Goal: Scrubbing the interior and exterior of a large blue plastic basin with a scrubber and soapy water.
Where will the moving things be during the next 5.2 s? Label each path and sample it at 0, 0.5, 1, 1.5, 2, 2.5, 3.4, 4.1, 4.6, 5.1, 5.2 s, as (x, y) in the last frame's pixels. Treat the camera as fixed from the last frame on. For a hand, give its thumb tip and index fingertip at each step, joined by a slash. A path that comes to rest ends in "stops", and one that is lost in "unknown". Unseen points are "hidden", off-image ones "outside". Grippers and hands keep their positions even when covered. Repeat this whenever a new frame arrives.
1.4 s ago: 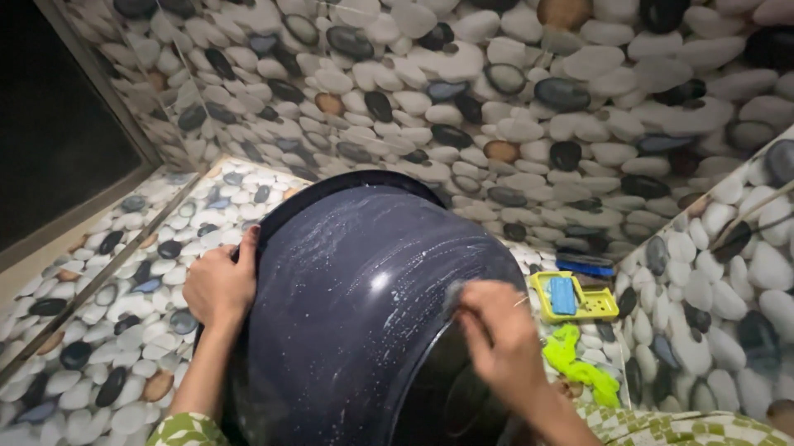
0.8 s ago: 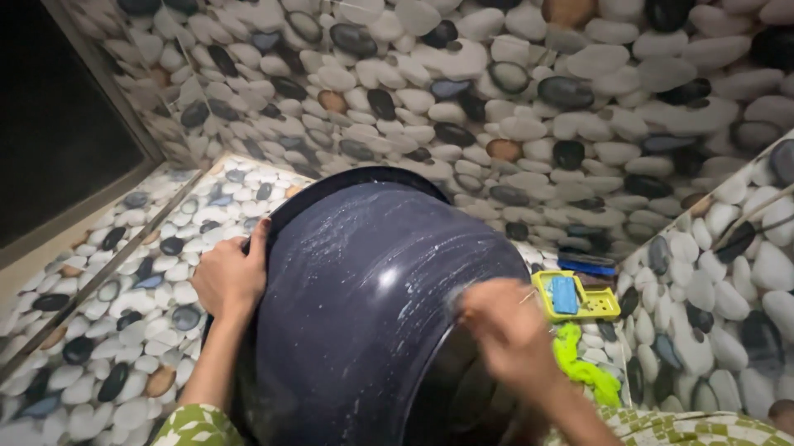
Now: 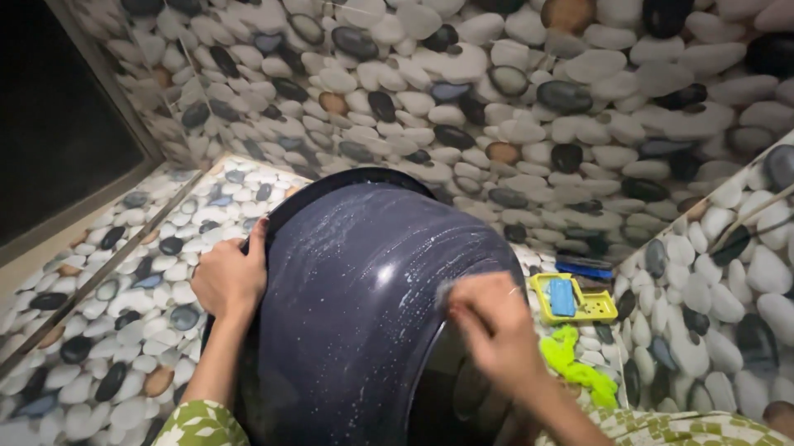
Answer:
large dark blue plastic basin: (372, 315) (367, 318) (366, 316) (366, 314) (373, 320) (371, 318) (412, 306) (401, 287) (386, 289) (347, 291) (346, 292)
small grey scrubber: (448, 294) (461, 287) (452, 296) (453, 290) (410, 313) (474, 245) (503, 228) (486, 246) (475, 259) (431, 243) (401, 270)
left hand: (260, 223)/(241, 248) (258, 225)/(240, 250) (253, 225)/(236, 254) (251, 227)/(233, 253) (260, 228)/(245, 257) (266, 228)/(252, 255) (263, 335)/(272, 344) (334, 277)/(322, 264) (321, 261)/(299, 268) (265, 251)/(252, 265) (268, 248)/(257, 266)
right hand: (461, 307)/(462, 295) (472, 301)/(474, 290) (466, 304)/(465, 293) (466, 300)/(467, 286) (417, 325)/(423, 314) (461, 243)/(468, 240) (498, 237)/(495, 218) (360, 316)/(358, 272) (462, 268)/(474, 251) (413, 262)/(425, 236) (377, 306)/(389, 266)

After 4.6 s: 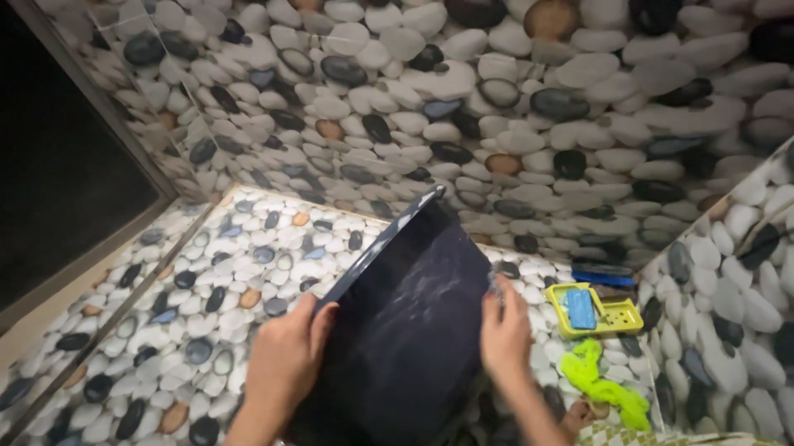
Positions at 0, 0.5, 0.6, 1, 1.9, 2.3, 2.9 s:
large dark blue plastic basin: (403, 328) (364, 332) (364, 332) (355, 329) (362, 330) (357, 327) (362, 317)
small grey scrubber: (495, 285) (446, 276) (417, 308) (412, 229) (350, 331) (457, 269) (446, 240)
left hand: (334, 305)/(314, 313) (279, 299)/(269, 312) (282, 295)/(273, 313) (271, 297)/(260, 320) (278, 296)/(261, 319) (285, 292)/(267, 318) (286, 285)/(272, 308)
right hand: (482, 296)/(493, 276) (429, 297)/(439, 268) (395, 346)/(404, 305) (405, 252)/(410, 232) (354, 361)/(354, 314) (442, 283)/(454, 261) (436, 254)/(444, 233)

